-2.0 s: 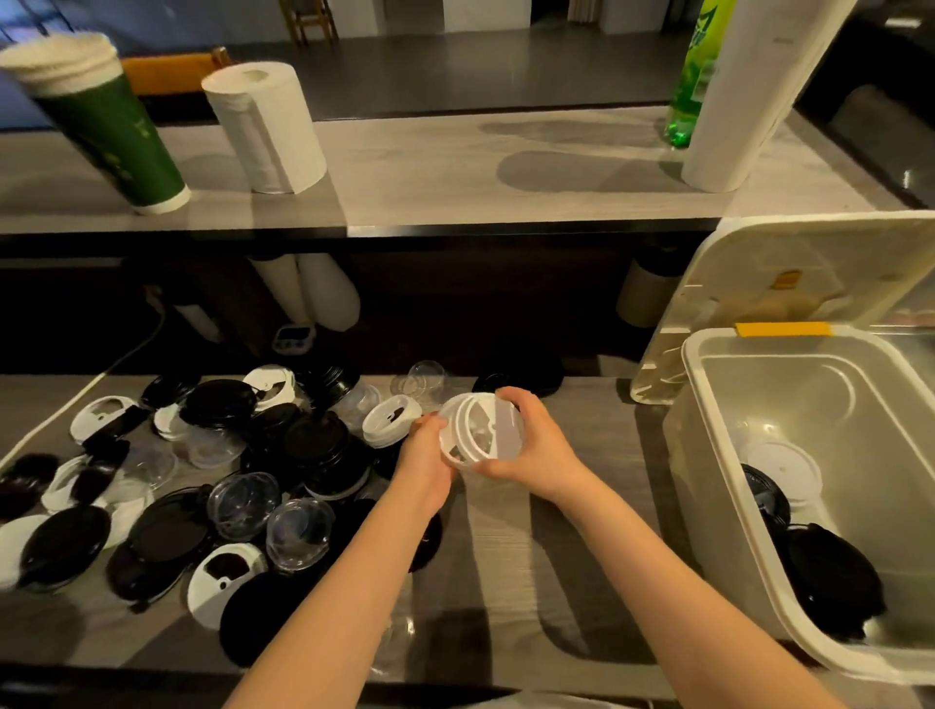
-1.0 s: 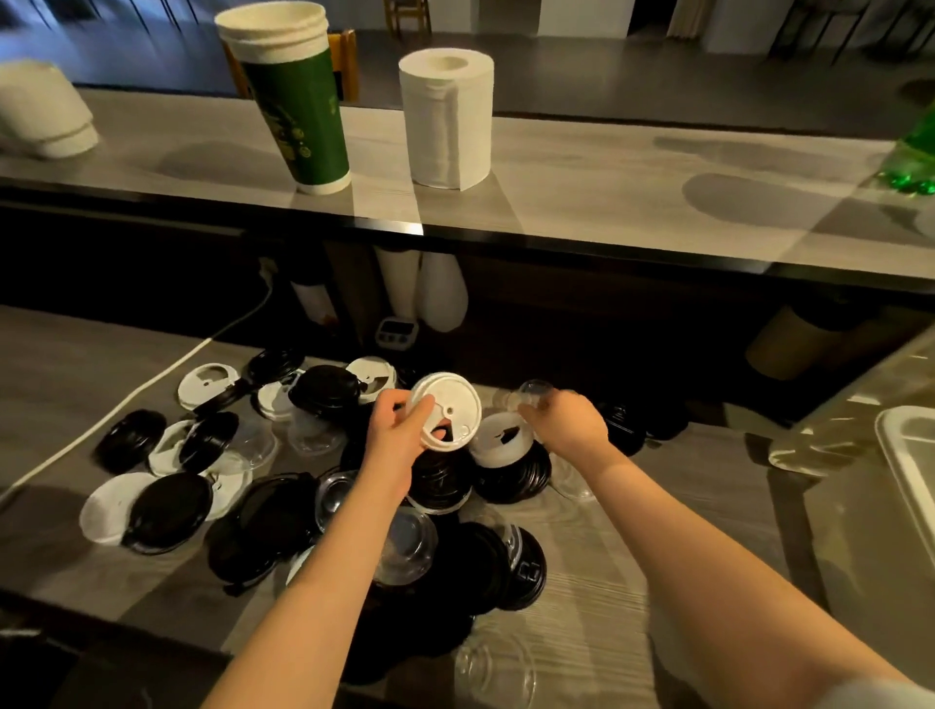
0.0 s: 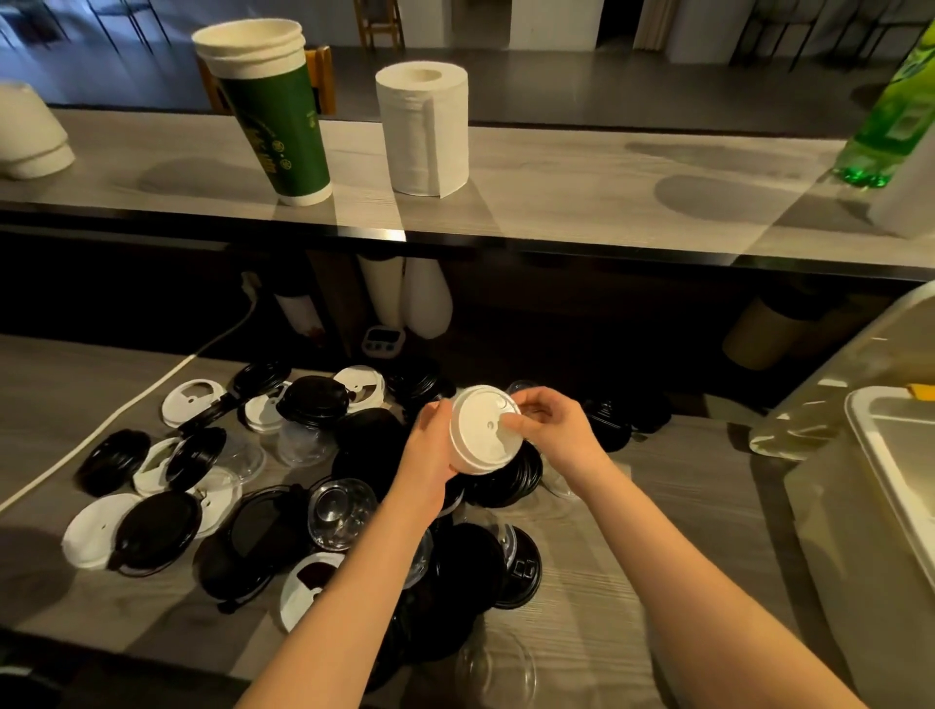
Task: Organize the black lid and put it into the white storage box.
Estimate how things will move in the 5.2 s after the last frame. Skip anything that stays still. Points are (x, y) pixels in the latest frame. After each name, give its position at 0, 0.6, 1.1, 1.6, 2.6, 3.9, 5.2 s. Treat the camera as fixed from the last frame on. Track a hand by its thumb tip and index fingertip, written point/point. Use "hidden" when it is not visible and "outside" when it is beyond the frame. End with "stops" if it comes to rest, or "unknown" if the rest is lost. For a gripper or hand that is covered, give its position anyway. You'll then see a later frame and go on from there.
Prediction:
stack of white cup lids: (475, 433) (495, 474) (436, 512) (446, 524) (852, 444) outside (927, 543)
white cup lid: (486, 425) (499, 469) (441, 506) (449, 518) (852, 437) outside (934, 543)
clear plastic lid: (495, 668) (495, 668) (495, 668) (496, 669) outside hidden hidden
left hand: (454, 399)/(462, 401) (482, 466)/(487, 443) (431, 506)/(416, 478) (437, 517)/(422, 488) (818, 425)/(809, 413) outside (898, 523)/(877, 498)
right hand: (499, 418)/(504, 406) (519, 458)/(517, 441) (490, 611)/(493, 578) outside/(485, 626) outside outside outside/(916, 523)

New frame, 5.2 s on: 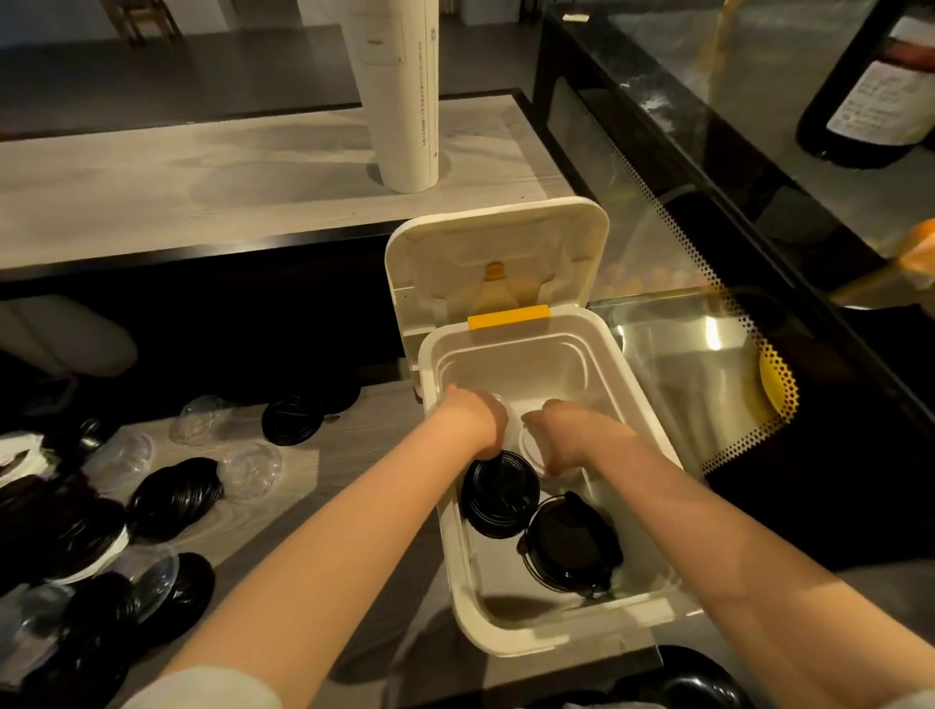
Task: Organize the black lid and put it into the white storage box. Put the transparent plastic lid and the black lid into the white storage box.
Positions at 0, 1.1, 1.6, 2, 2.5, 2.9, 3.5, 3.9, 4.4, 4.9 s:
stack of white cup lids: (529, 443) (549, 456) (549, 456) (549, 456) (549, 456) hidden hidden hidden hidden hidden
white cup lid: (532, 441) (549, 449) (549, 449) (549, 449) (549, 449) (549, 449) hidden hidden hidden hidden
black cup lid: (172, 498) (172, 498) (177, 495) (181, 492) (135, 436) (64, 459) (19, 484) (36, 476) (24, 482) outside
black cup lid: hidden hidden hidden hidden (139, 506) (139, 506) (125, 505) (36, 482) outside outside
black cup lid: hidden hidden hidden hidden hidden hidden hidden hidden (52, 514) (170, 480)
left hand: (489, 436)/(491, 417) (437, 381)/(434, 335) (200, 443)/(194, 403) (162, 521)/(155, 458) (128, 472)/(109, 390) (18, 462)/(13, 443) outside outside/(3, 461) outside/(1, 458) outside
right hand: (554, 480)/(529, 427) (476, 388)/(486, 342) (251, 448)/(258, 413) (238, 504)/(222, 443) (121, 428)/(150, 404) (68, 441)/(85, 429) (152, 534)/(182, 474) (92, 450)/(99, 433) (20, 460)/(5, 439) (151, 493)/(173, 432)

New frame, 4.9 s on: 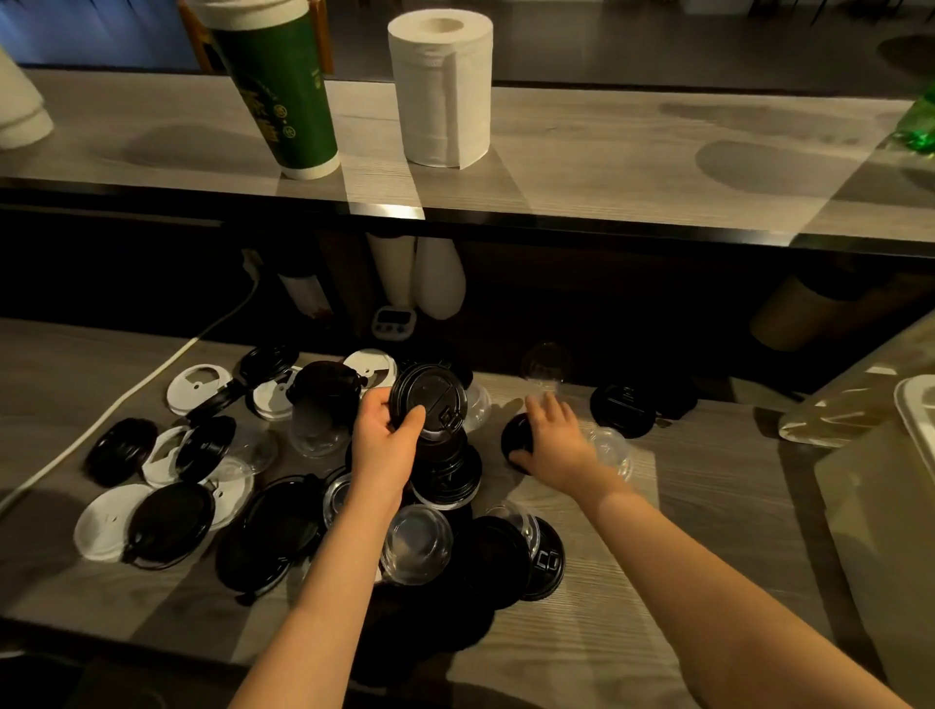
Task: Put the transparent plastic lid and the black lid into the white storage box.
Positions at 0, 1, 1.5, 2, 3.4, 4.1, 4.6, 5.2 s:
black cup lid: (425, 403) (462, 444) (432, 514) (378, 547) (400, 509) (541, 454) (923, 442) outside
black cup lid: (524, 440) (471, 434) (437, 500) (385, 532) hidden hidden hidden hidden
black cup lid: (489, 560) (489, 560) (489, 560) (488, 546) (405, 495) (536, 444) (879, 431) outside
clear plastic lid: (510, 532) (510, 532) hidden hidden (506, 516) (636, 464) outside (918, 487)
left hand: (423, 406)/(410, 386) (463, 437)/(447, 412) (420, 490)/(417, 468) (379, 530)/(363, 522) (395, 501)/(380, 475) (529, 438)/(506, 410) (856, 422)/(830, 387) (914, 440)/(902, 406)
right hand: (514, 449)/(529, 394) (457, 496)/(463, 385) (467, 506)/(459, 464) (483, 578)/(508, 510) (488, 513)/(505, 454) (611, 480)/(648, 414) outside (914, 513)/(908, 444)

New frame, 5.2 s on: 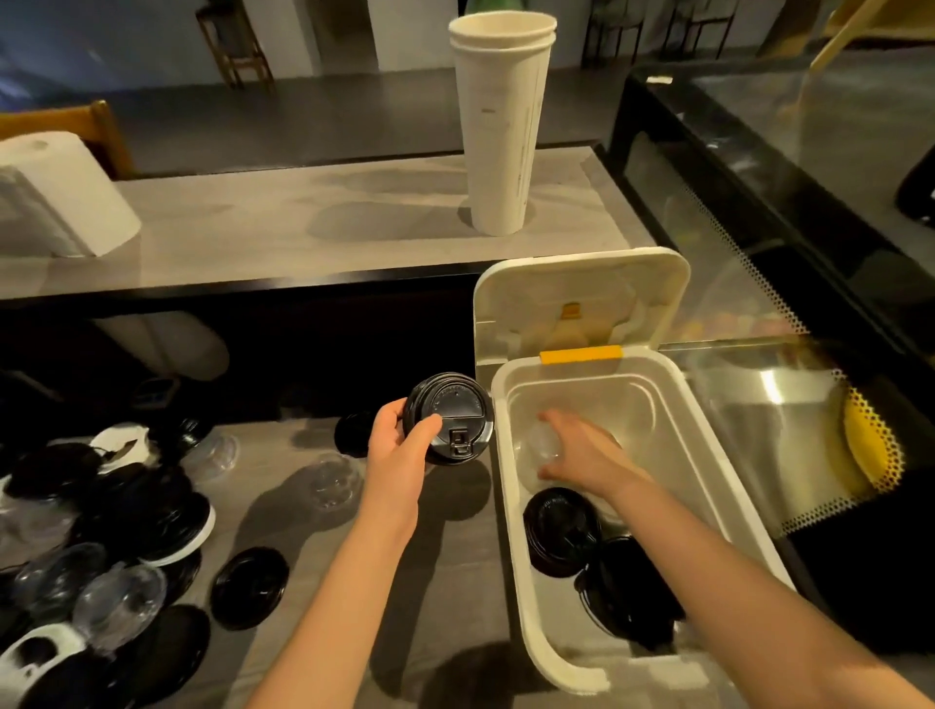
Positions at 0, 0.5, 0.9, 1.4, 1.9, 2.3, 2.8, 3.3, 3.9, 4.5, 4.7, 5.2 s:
black cup lid: (449, 418) (463, 432) (523, 407) (584, 495) (565, 523) (566, 533) stops
black cup lid: (451, 418) (466, 431) (527, 409) (585, 494) (565, 520) stops
clear plastic lid: (61, 579) (61, 579) (61, 579) (61, 579) (61, 579) (61, 579) (61, 579) (61, 579) (61, 579) (61, 579) (64, 576) (24, 553)
clear plastic lid: (120, 605) (120, 605) (120, 605) (120, 605) (120, 605) (120, 605) (120, 605) (120, 605) (120, 605) (120, 605) (120, 605) (95, 593)
left hand: (436, 416)/(426, 391) (451, 427)/(440, 402) (506, 404)/(505, 382) (535, 483)/(516, 424) (534, 485)/(515, 425) (531, 485)/(514, 425) (533, 485)/(514, 424) (489, 474)/(469, 422) (249, 576)/(241, 527) (31, 621)/(10, 557) (48, 616)/(32, 539) (20, 579)/outside
right hand: (536, 471)/(539, 414) (553, 475)/(548, 422) (555, 383)/(554, 350) (584, 486)/(582, 455) (561, 506)/(574, 479) (565, 535)/(545, 468) (546, 557)/(561, 488) (538, 464)/(543, 416) (307, 535)/(320, 496) (126, 653)/(124, 580) (116, 633)/(86, 573) (69, 613)/(86, 539)

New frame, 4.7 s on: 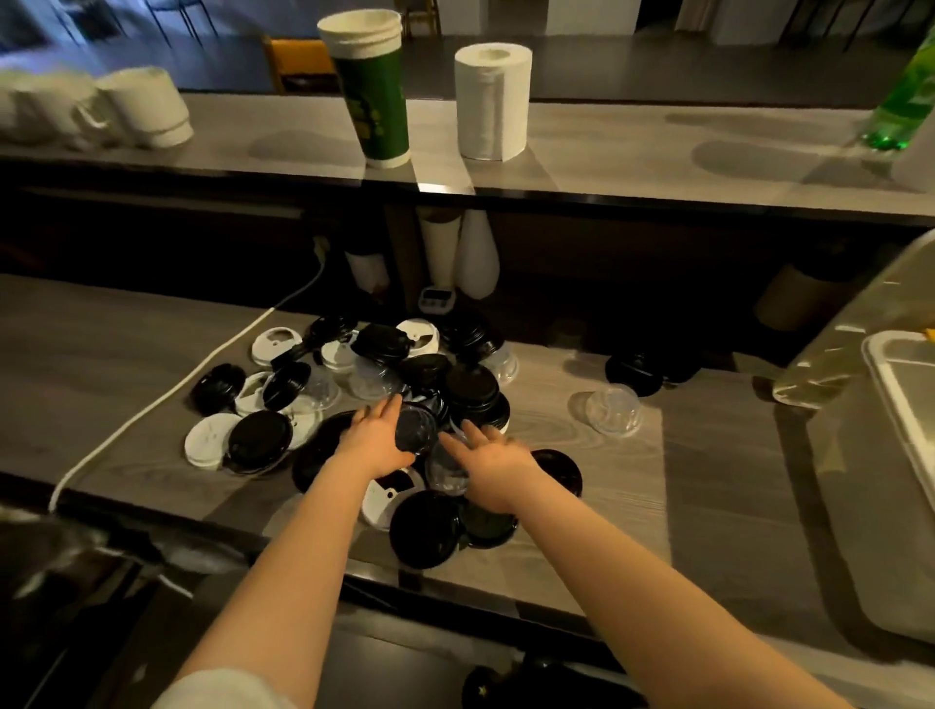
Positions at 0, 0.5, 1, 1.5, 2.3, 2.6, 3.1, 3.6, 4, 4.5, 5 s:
clear plastic lid: (412, 428) (401, 400) (414, 349) (382, 338) (321, 373) (333, 377) (355, 371) (431, 335) (623, 336) (883, 357) outside
clear plastic lid: (447, 466) (454, 447) (441, 343) (397, 340) (325, 374) (336, 378) (357, 372) (432, 335) (624, 337) (885, 358) outside
white cup lid with sip opening: (392, 497) (392, 497) (392, 497) (392, 497) (392, 497) (400, 481) (421, 423) (506, 361) (737, 360) outside outside
left hand: (414, 455)/(395, 392) (409, 418)/(384, 382) (394, 318)/(397, 323) (363, 318)/(377, 312) (320, 368)/(307, 350) (329, 370)/(321, 352) (348, 361)/(341, 345) (421, 324)/(423, 318) (605, 320)/(589, 315) (863, 335)/(845, 335) (934, 350)/(907, 348)
right hand: (472, 483)/(444, 429) (455, 454)/(452, 401) (432, 343)/(450, 319) (376, 357)/(399, 305) (359, 507)/(403, 436) (377, 501)/(413, 438) (394, 441)/(441, 379) (476, 378)/(524, 328) (702, 376)/(767, 320) outside outside

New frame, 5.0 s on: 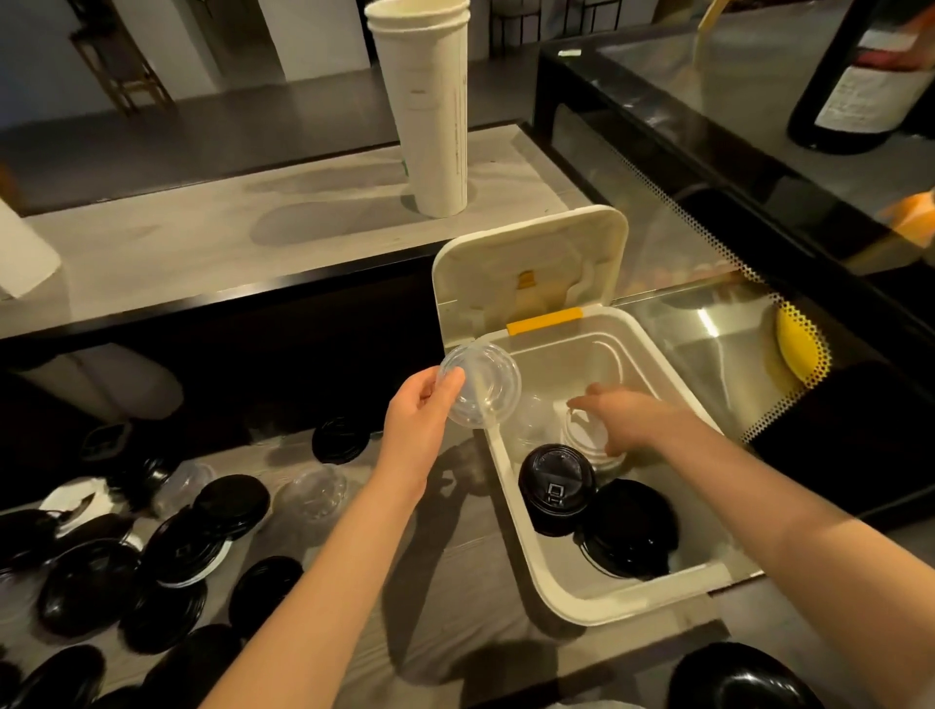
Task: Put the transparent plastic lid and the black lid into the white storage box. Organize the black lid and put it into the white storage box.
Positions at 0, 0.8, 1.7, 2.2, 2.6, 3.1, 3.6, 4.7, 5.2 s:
clear plastic lid: (479, 384) (541, 385) (528, 409) (522, 414) (516, 419) (508, 425) hidden hidden hidden
clear plastic lid: (481, 384) (543, 385) (530, 409) (523, 414) (517, 418) (507, 424) hidden hidden hidden
black cup lid: (266, 596) (266, 596) (266, 596) (266, 596) (266, 596) (266, 596) (266, 597) (35, 566) (31, 548)
black cup lid: (231, 504) (231, 504) (231, 504) (231, 504) (231, 504) (231, 504) (231, 504) (229, 502) (249, 522)
left hand: (457, 369)/(459, 365) (522, 351)/(505, 364) (509, 421)/(485, 369) (508, 423)/(487, 370) (437, 407)/(412, 363) (264, 511)/(247, 472) (100, 647)/(93, 605) outside outside
right hand: (612, 445)/(566, 399) (560, 411)/(561, 314) (521, 441)/(536, 383) (508, 412)/(510, 378) (509, 382)/(516, 349) (352, 477)/(348, 434) (255, 631)/(246, 557) (166, 547)/(189, 503) (173, 564)/(229, 489)

